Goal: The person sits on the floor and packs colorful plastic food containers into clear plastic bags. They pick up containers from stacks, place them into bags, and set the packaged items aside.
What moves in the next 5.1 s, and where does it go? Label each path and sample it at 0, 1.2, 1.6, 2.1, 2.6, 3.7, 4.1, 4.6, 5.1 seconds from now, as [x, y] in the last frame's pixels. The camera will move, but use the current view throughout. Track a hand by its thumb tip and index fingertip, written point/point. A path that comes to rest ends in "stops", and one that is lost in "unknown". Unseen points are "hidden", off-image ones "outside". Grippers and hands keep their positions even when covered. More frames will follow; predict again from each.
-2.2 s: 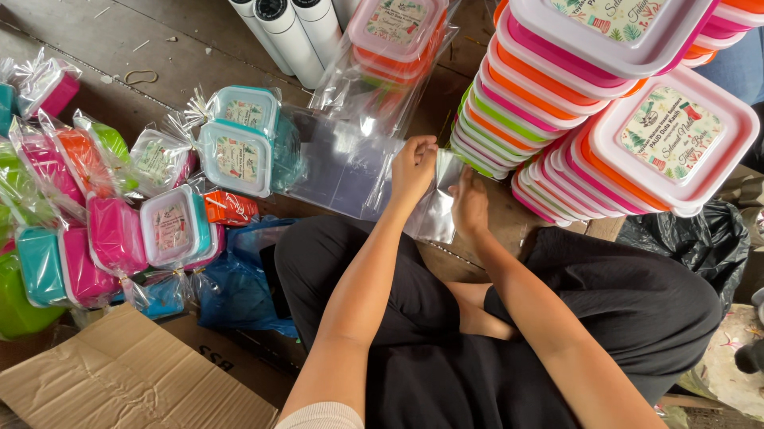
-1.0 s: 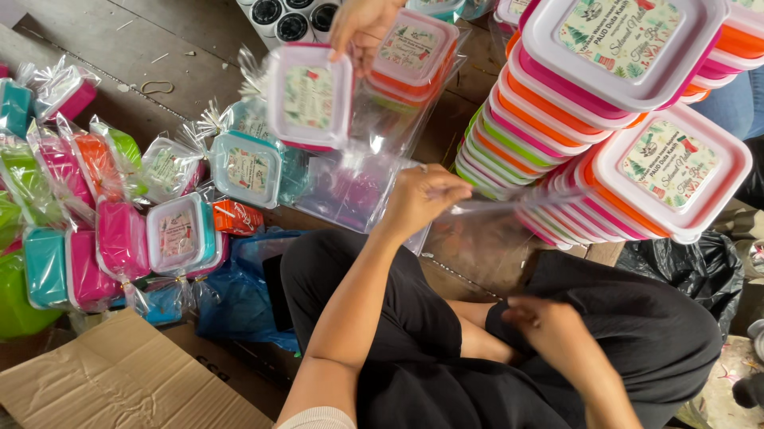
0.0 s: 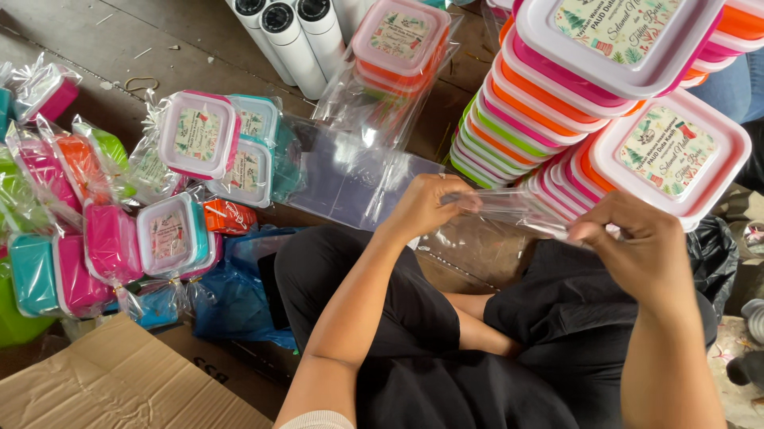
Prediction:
clear plastic bag: [501, 232] [518, 234] [519, 225] [515, 224] [517, 226] [491, 249] [478, 266] [472, 271] [506, 273]
orange container with white lid: [666, 155] [666, 155] [659, 158] [720, 158] [730, 197] [588, 208] [572, 223] [535, 236] [502, 272]
left hand: [470, 204]/[478, 202] [463, 198]/[467, 183] [460, 195]/[461, 173] [463, 196]/[458, 168] [470, 194]/[466, 167] [486, 226]/[503, 187] [492, 239]/[506, 200] [481, 219]/[497, 182] [501, 240]/[506, 231]
right hand: [572, 220]/[576, 229] [597, 208]/[599, 228] [677, 119]/[683, 86] [756, 103]/outside [734, 267]/outside [635, 251]/[679, 187] [622, 257]/[641, 198] [573, 279]/[568, 202] [529, 267]/[511, 248]

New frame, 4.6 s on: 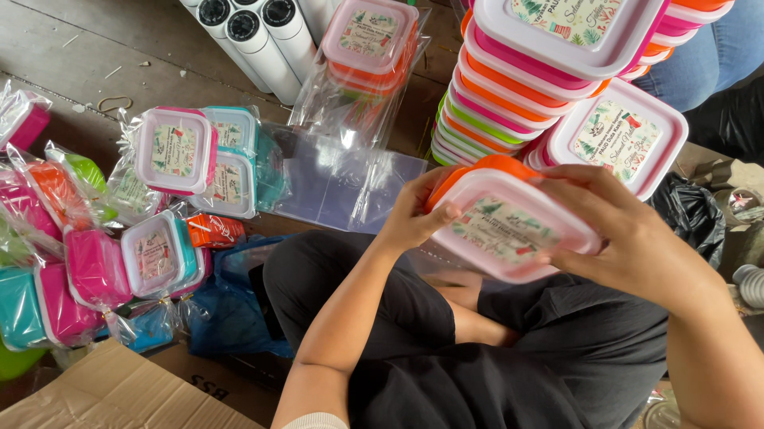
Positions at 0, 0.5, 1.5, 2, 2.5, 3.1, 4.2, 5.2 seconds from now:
clear plastic bag: [454, 262] [487, 260] [470, 225] [467, 217] [459, 185] [460, 168] [337, 103] [353, 64]
orange container with white lid: [507, 222] [481, 260] [483, 212] [477, 208] [446, 180] [440, 145] [338, 60] [367, 23]
left hand: [457, 210]/[471, 172] [480, 229]/[483, 219] [479, 213]/[471, 208] [468, 204]/[461, 206] [372, 147]/[346, 111] [371, 156]/[319, 123] [303, 97]/[300, 111] [384, 75]/[363, 34]
right hand: [551, 260]/[539, 185] [510, 252]/[492, 235] [503, 230]/[506, 181] [500, 222]/[503, 194] [522, 182]/[532, 183] [515, 170]/[521, 178] [511, 272]/[498, 252] [455, 275]/[442, 249]

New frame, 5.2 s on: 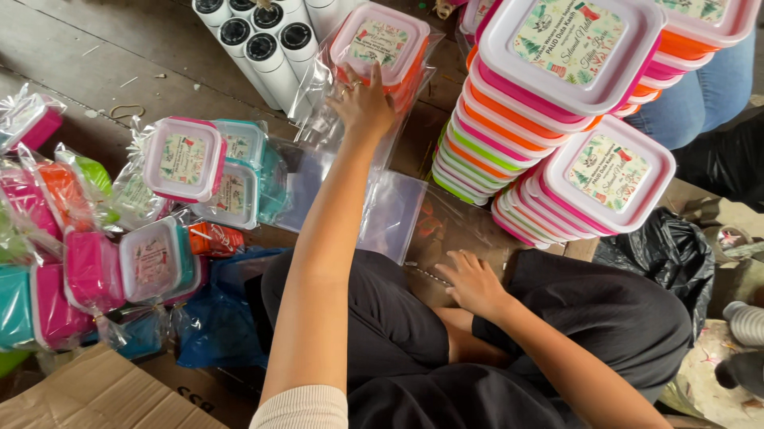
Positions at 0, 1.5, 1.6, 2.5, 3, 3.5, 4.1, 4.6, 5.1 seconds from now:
clear plastic bag: hidden [476, 182] [471, 213] [489, 228] [495, 244] [510, 238] [510, 231] [487, 220] [491, 218]
pink container with white lid: [608, 174] [608, 174] [608, 174] [608, 174] [608, 174] [608, 174] hidden hidden [662, 254]
left hand: [392, 96]/[374, 58] [421, 176]/[435, 158] [410, 170]/[421, 158] [481, 225]/[467, 223] [458, 227]/[460, 225] [438, 207]/[432, 204] [446, 211]/[446, 193] stops
right hand: [451, 292]/[439, 265] [535, 249]/[539, 248] [513, 263]/[516, 256] [479, 249]/[494, 245] [496, 288]/[498, 287] [646, 180]/[670, 194] unknown

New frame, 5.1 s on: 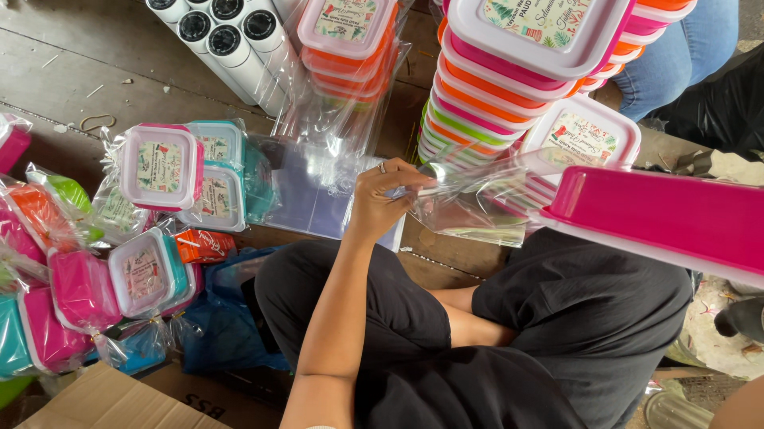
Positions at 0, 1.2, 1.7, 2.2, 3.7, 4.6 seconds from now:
clear plastic bag: [483, 200] [469, 243] [451, 250] [442, 246] [466, 233] [461, 247]
pink container with white lid: [663, 224] [539, 204] [501, 200] [486, 185] [466, 239] [467, 254]
left hand: [436, 195]/[432, 183] [448, 215]/[486, 188] [465, 236]/[468, 173] [447, 220]/[444, 174] [421, 188]/[454, 186] [453, 250]/[445, 236]
right hand: [756, 204]/outside [580, 205]/[565, 175] [525, 193]/[510, 179] [528, 198]/[536, 171] [524, 249]/[529, 241] [506, 225]/[490, 222]

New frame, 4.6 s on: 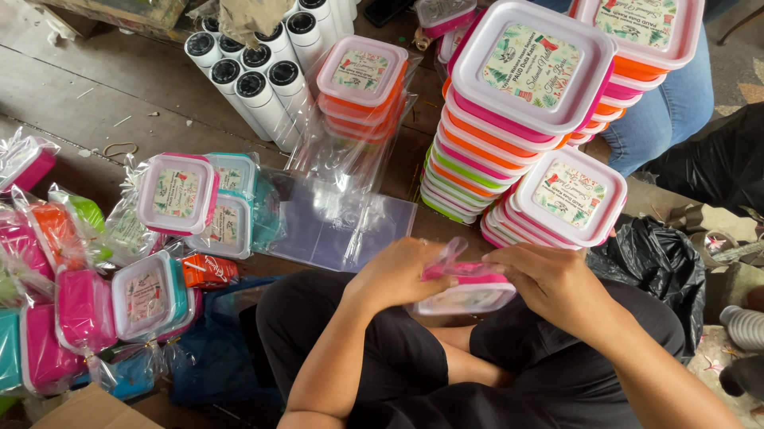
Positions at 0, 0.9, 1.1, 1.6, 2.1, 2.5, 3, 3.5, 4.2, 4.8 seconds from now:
clear plastic bag: [460, 284] [272, 97] [322, 86] [346, 96] [338, 97] stops
pink container with white lid: [466, 290] [305, 57] [334, 42] [358, 60] [349, 65] stops
clear plastic bag: hidden hidden hidden hidden hidden hidden [347, 232] [369, 233] [511, 260] [456, 225]
left hand: [452, 286]/[445, 274] [277, 123]/[270, 113] [328, 99]/[327, 90] [352, 123]/[367, 121] [384, 171]/[401, 168] [365, 177]/[376, 170] [366, 181]/[377, 173] [439, 245]/[422, 285] [430, 284]/[442, 241] [402, 209]/[371, 149]
right hand: [502, 264]/[487, 262] [570, 297]/[555, 294] [552, 308]/[537, 304] [491, 336]/[484, 320] [408, 289]/[390, 268] [402, 288]/[403, 278] [387, 275]/[388, 273] [405, 240]/[400, 230] [640, 247]/[639, 248] [505, 259]/[498, 256]

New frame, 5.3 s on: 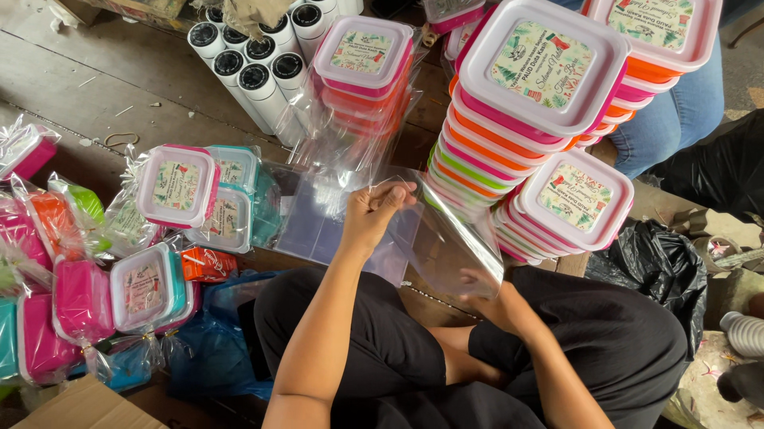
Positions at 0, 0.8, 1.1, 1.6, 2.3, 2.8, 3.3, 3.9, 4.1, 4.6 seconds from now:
clear plastic bag: [444, 232] [473, 241] [475, 234] [471, 250] [481, 247] [479, 254] [494, 270] [449, 290] [447, 278] [447, 280]
pink container with white lid: [574, 198] [574, 198] [574, 198] [574, 198] [682, 208] [610, 270] [572, 238] [498, 242] [493, 242] [497, 252]
left hand: [406, 189]/[415, 184] [459, 251]/[449, 250] [461, 236]/[455, 231] [430, 216]/[431, 213] [444, 226]/[432, 223] [458, 237]/[455, 234] [469, 247]/[476, 221] [463, 245]/[471, 217] [452, 238]/[458, 217] [447, 237]/[457, 229]
right hand: [461, 299]/[460, 272] [491, 253]/[497, 254] [532, 225]/[527, 234] [643, 196]/[661, 173] [752, 217]/[725, 242] [663, 260]/[699, 282] [639, 253]/[650, 264] [535, 238]/[547, 220] [543, 300]/[522, 229] [539, 341]/[519, 287]

